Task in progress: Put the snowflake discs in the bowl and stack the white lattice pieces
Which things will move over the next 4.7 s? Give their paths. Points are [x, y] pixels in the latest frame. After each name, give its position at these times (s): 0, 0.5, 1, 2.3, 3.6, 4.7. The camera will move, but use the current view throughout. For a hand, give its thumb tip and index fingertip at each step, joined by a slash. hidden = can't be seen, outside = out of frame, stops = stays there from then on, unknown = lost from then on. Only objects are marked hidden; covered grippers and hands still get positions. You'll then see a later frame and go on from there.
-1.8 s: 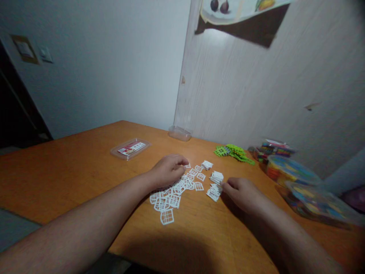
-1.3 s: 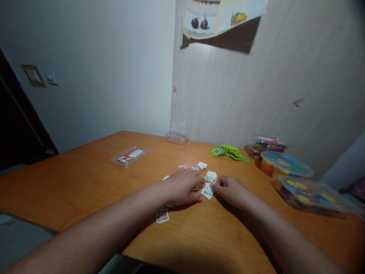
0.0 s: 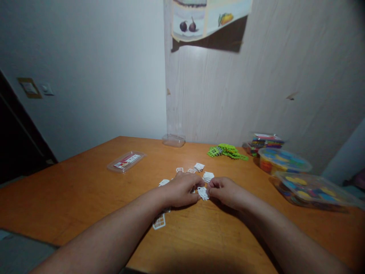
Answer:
right hand: [210, 194]/[211, 196] [211, 201]/[207, 195] [211, 193]/[211, 198] [213, 197]/[213, 193] [212, 200]/[214, 194] [210, 204]/[215, 197]

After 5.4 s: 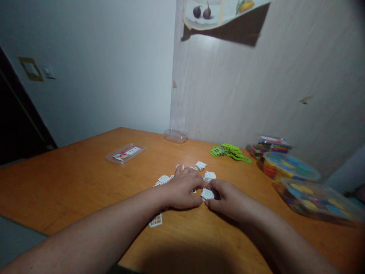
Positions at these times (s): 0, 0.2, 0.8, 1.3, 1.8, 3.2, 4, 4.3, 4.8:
left hand: [202, 201]/[208, 192] [203, 202]/[205, 191] [204, 203]/[204, 193] [201, 201]/[205, 193] [204, 204]/[201, 193] unknown
right hand: [210, 203]/[209, 199] [212, 203]/[209, 200] [215, 203]/[213, 199] [216, 204]/[215, 200] [217, 202]/[214, 199] [228, 168]/[233, 179] [224, 167]/[226, 177] stops

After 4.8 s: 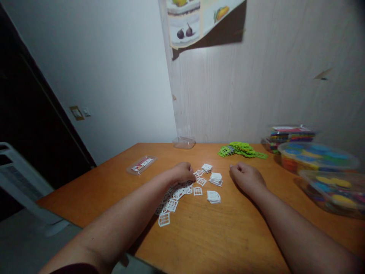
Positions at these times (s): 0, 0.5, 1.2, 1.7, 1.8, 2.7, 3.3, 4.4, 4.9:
white lattice piece: [196, 177] [204, 178] [212, 194] [212, 194] [212, 194] hidden hidden hidden hidden
white lattice piece: [201, 181] hidden hidden [203, 181] [203, 181] [212, 191] [213, 194] stops
white lattice piece: [200, 172] [200, 172] [200, 172] [200, 172] [200, 172] [200, 172] [200, 172] [197, 171] [188, 170]
left hand: [194, 182]/[193, 179] [202, 178]/[201, 177] [209, 186]/[206, 186] [203, 185]/[199, 182] [203, 185]/[199, 182] [213, 190]/[210, 189] [194, 176]/[194, 174] [200, 172]/[195, 173] [188, 170]/[186, 171]

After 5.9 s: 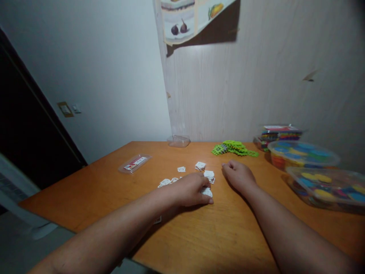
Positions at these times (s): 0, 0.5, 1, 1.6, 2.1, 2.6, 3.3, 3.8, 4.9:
white lattice piece: [191, 189] [191, 189] [192, 189] [193, 187] [199, 178] [198, 173] [208, 177] [208, 192] hidden
left hand: [213, 204]/[211, 194] [191, 171]/[188, 170] [191, 194]/[191, 187] [191, 189]/[191, 185] [194, 179]/[195, 176] [197, 174]/[194, 174] [184, 161]/[182, 164] [167, 156]/[165, 162] [170, 157]/[170, 166]
right hand: [224, 165]/[228, 174] [225, 165]/[229, 175] [225, 166]/[229, 175] [224, 165]/[229, 174] [224, 165]/[228, 174] [223, 159]/[224, 164] [210, 182]/[207, 177] [213, 190]/[210, 184] [180, 194]/[174, 193]

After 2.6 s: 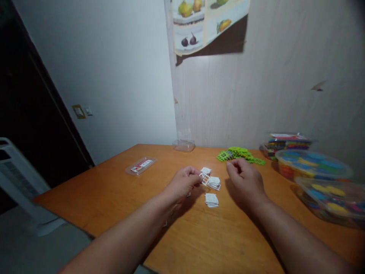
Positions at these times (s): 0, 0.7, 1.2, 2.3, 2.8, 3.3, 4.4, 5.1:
white lattice piece: [204, 179] [214, 183] [214, 198] hidden hidden hidden hidden hidden
white lattice piece: hidden hidden hidden hidden hidden [172, 194] [186, 169] [187, 174]
left hand: [203, 180]/[200, 179] [191, 166]/[188, 168] [174, 160]/[171, 165] [176, 161]/[175, 170] stops
right hand: [229, 165]/[230, 171] [216, 188]/[212, 183] [219, 197]/[215, 190] [186, 199]/[180, 197] [186, 201]/[180, 195] [185, 200]/[178, 196] [191, 172]/[192, 171] [193, 177]/[191, 175]

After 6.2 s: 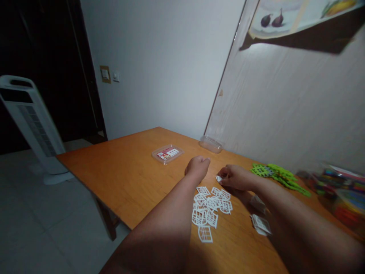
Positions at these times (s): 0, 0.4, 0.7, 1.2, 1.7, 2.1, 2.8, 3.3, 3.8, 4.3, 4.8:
white lattice piece: hidden hidden [221, 196] [220, 186] [220, 174] [221, 178] [220, 180] hidden hidden hidden hidden
white lattice piece: [216, 191] [216, 191] [216, 191] [214, 184] [213, 183] [213, 183] [213, 183] [213, 182] [214, 178] [220, 178] [221, 178]
left hand: [209, 159]/[206, 167] [209, 159]/[206, 168] [209, 159]/[206, 168] [214, 161]/[211, 167] [220, 172]/[218, 168] [212, 169]/[212, 170] [215, 179]/[207, 177] [215, 177]/[206, 176] [215, 177]/[212, 173] [213, 171]/[209, 171] unknown
right hand: [222, 184]/[220, 181] [225, 188]/[223, 186] [227, 202]/[227, 196] [224, 188]/[227, 187] [220, 176]/[221, 172] [224, 181]/[225, 177] [219, 187]/[214, 181] [216, 186]/[214, 179] [217, 182]/[217, 178] [224, 182]/[224, 178] [230, 199]/[231, 195]

